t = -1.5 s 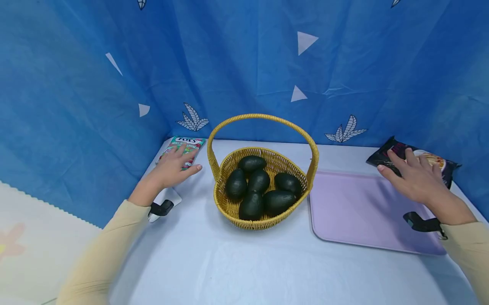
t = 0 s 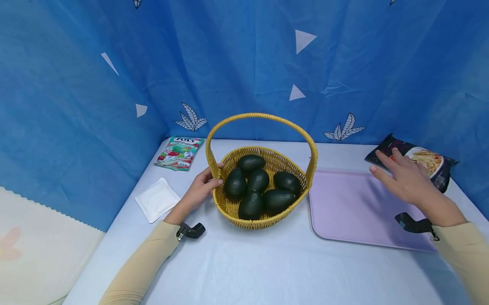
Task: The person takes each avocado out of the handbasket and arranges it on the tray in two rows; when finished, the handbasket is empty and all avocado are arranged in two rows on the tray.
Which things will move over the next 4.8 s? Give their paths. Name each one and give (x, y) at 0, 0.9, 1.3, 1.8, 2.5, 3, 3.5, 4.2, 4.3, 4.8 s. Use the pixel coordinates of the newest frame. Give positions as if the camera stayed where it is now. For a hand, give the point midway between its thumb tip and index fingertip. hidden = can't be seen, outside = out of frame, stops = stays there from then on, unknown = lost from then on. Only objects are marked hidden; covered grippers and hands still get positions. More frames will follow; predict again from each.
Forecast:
right hand: (379, 159) (368, 163) (347, 174) (321, 194) (274, 201) (270, 208) (267, 211) (267, 210) (268, 209) (268, 196)

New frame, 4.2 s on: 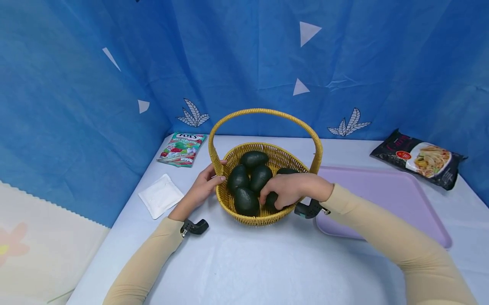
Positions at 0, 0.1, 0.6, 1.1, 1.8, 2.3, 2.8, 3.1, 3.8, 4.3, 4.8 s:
dark green avocado: (274, 202) (275, 200) (282, 189) (293, 190) (327, 199) (342, 185) (334, 174) (330, 174) (328, 175) stops
right hand: (271, 207) (271, 206) (272, 193) (284, 192) (320, 198) (336, 179) (328, 167) (324, 166) (323, 166) (326, 164) (336, 159)

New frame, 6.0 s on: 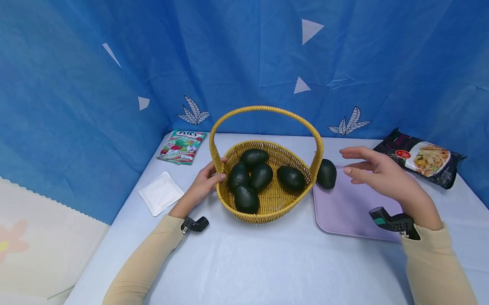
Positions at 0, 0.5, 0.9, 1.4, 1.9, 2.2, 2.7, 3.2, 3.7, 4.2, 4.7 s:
dark green avocado: (247, 199) (247, 199) (247, 199) (247, 199) (246, 201) (247, 201) (248, 201) (249, 202) (255, 200) (273, 190) (308, 195)
right hand: (343, 161) (326, 177) (291, 185) (256, 193) (241, 202) (241, 204) (241, 205) (241, 206) (247, 200) (267, 187) (305, 191)

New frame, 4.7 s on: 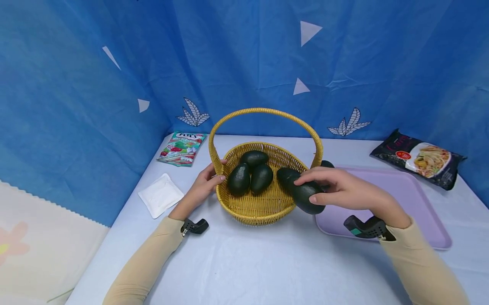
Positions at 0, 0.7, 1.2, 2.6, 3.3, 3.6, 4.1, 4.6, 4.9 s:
dark green avocado: (308, 197) (359, 183) (372, 173) (364, 177) stops
right hand: (304, 193) (361, 178) (371, 166) (365, 168) (368, 167) (367, 167) (376, 163) (382, 159) (370, 163)

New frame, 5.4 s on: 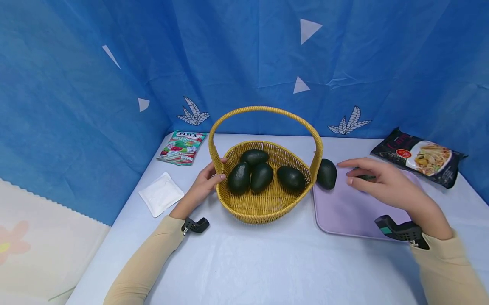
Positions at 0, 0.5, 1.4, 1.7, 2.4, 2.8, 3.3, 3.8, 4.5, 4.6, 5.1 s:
dark green avocado: (291, 179) (291, 179) (285, 179) (283, 179) (283, 182) (283, 182) (283, 173) (279, 169) (282, 183) (285, 186) (304, 194)
right hand: (344, 173) (300, 190) (276, 182) (276, 183) (275, 187) (276, 185) (275, 176) (272, 171) (276, 179) (279, 183) (304, 193)

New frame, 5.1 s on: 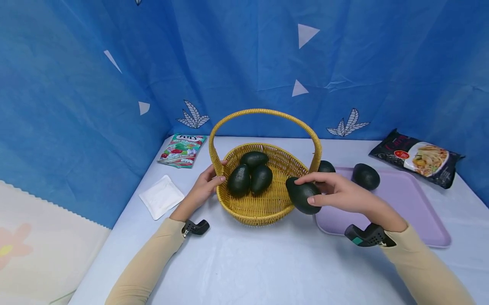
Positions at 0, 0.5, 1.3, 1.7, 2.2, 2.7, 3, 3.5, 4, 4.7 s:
dark green avocado: (303, 195) (347, 200) (404, 178) (412, 179) (409, 182) stops
right hand: (303, 194) (349, 196) (407, 172) (413, 170) (408, 175) (416, 174) (416, 173) (420, 170) (431, 165) (394, 166)

